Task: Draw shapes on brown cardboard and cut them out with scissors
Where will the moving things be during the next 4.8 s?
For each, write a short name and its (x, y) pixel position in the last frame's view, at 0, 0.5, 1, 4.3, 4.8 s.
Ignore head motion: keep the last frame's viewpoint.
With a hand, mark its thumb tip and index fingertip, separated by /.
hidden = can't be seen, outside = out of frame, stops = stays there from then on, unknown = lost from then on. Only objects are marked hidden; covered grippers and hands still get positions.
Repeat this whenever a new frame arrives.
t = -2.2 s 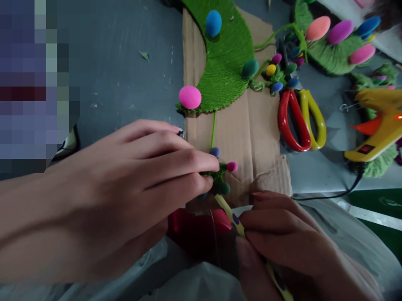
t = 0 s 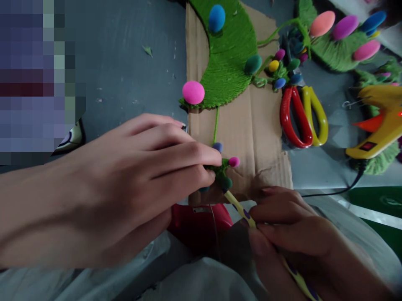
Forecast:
yellow pencil with purple dots: (283, 259) (280, 259) (279, 256) (297, 88) hidden
right hand: (257, 231)/(263, 244) (253, 233)/(259, 244) (251, 231)/(260, 239) (228, 155)/(219, 165) (228, 150)/(230, 152)

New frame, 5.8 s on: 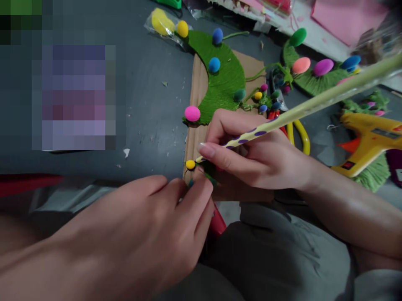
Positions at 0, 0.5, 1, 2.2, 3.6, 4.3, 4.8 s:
yellow pencil with purple dots: (280, 122) (273, 118) (274, 119) (289, 72) (283, 69) (302, 77) (298, 162)
left hand: (184, 217)/(195, 206) (187, 216)/(197, 201) (192, 211)/(199, 199) (188, 205)/(199, 187) (184, 209)/(198, 193) (193, 215)/(201, 193) (191, 216)/(201, 194)
right hand: (204, 152)/(214, 159) (200, 156)/(211, 158) (201, 154)/(211, 158) (192, 163)/(203, 162) (192, 167)/(201, 167) (199, 162)/(207, 165) (197, 198)/(208, 186)

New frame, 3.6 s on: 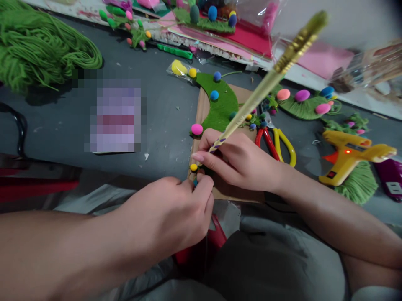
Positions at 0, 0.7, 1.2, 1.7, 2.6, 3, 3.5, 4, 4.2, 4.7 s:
yellow pencil with purple dots: (250, 105) (261, 109) (266, 161) (264, 165) (256, 150) (255, 146) (250, 131) (252, 131) (252, 134) (260, 168)
left hand: (188, 202)/(200, 192) (194, 208)/(202, 193) (193, 209)/(202, 193) (197, 212)/(203, 194) stops
right hand: (195, 163)/(202, 165) (200, 161)/(206, 165) (198, 187)/(206, 181) (195, 186)/(207, 183) (193, 182)/(204, 181) (191, 181)/(202, 182) (190, 181)/(202, 181) (190, 183)/(203, 182) (191, 182)/(202, 182) (195, 184)/(201, 186)

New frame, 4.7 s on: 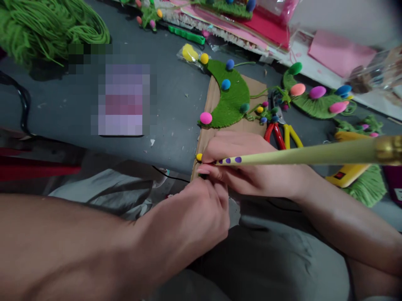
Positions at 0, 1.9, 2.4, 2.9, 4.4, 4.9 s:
yellow pencil with purple dots: (276, 157) (273, 160) (268, 169) (298, 134) (288, 138) (305, 139)
right hand: (205, 170)/(209, 174) (238, 151)/(228, 120) (233, 153)/(218, 141) (257, 96)/(226, 105) (224, 144)/(239, 149) (228, 139)/(243, 149)

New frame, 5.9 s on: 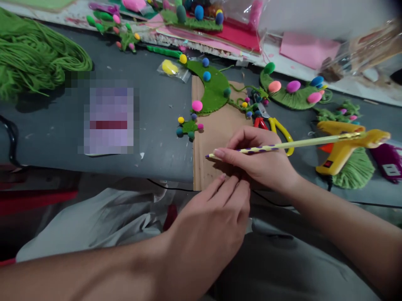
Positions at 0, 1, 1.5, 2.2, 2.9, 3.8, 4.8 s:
yellow pencil with purple dots: (281, 146) (280, 148) (279, 149) (278, 150) (279, 150) (288, 115) (276, 117)
left hand: (235, 218)/(249, 187) (234, 215)/(248, 187) (236, 213)/(247, 187) (236, 213)/(247, 188) (236, 214)/(248, 188) (238, 214)/(251, 186) (247, 218)/(253, 191)
right hand: (214, 154)/(230, 154) (216, 148)/(234, 155) (218, 149)/(233, 157) (216, 151)/(232, 158) (218, 150)/(233, 157) (215, 135)/(230, 142) (207, 145)/(226, 150)

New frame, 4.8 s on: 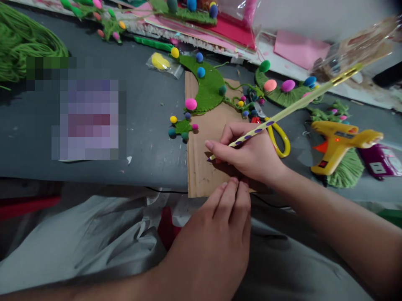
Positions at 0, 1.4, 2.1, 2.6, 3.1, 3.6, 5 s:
yellow pencil with purple dots: (278, 117) (277, 114) (284, 140) (279, 144) (281, 144) (279, 146) (278, 148)
right hand: (203, 147)/(223, 152) (203, 146)/(222, 153) (210, 147)/(224, 152) (209, 151)/(229, 156) (210, 148)/(228, 156) (209, 153)/(226, 158) (208, 158)/(226, 161)

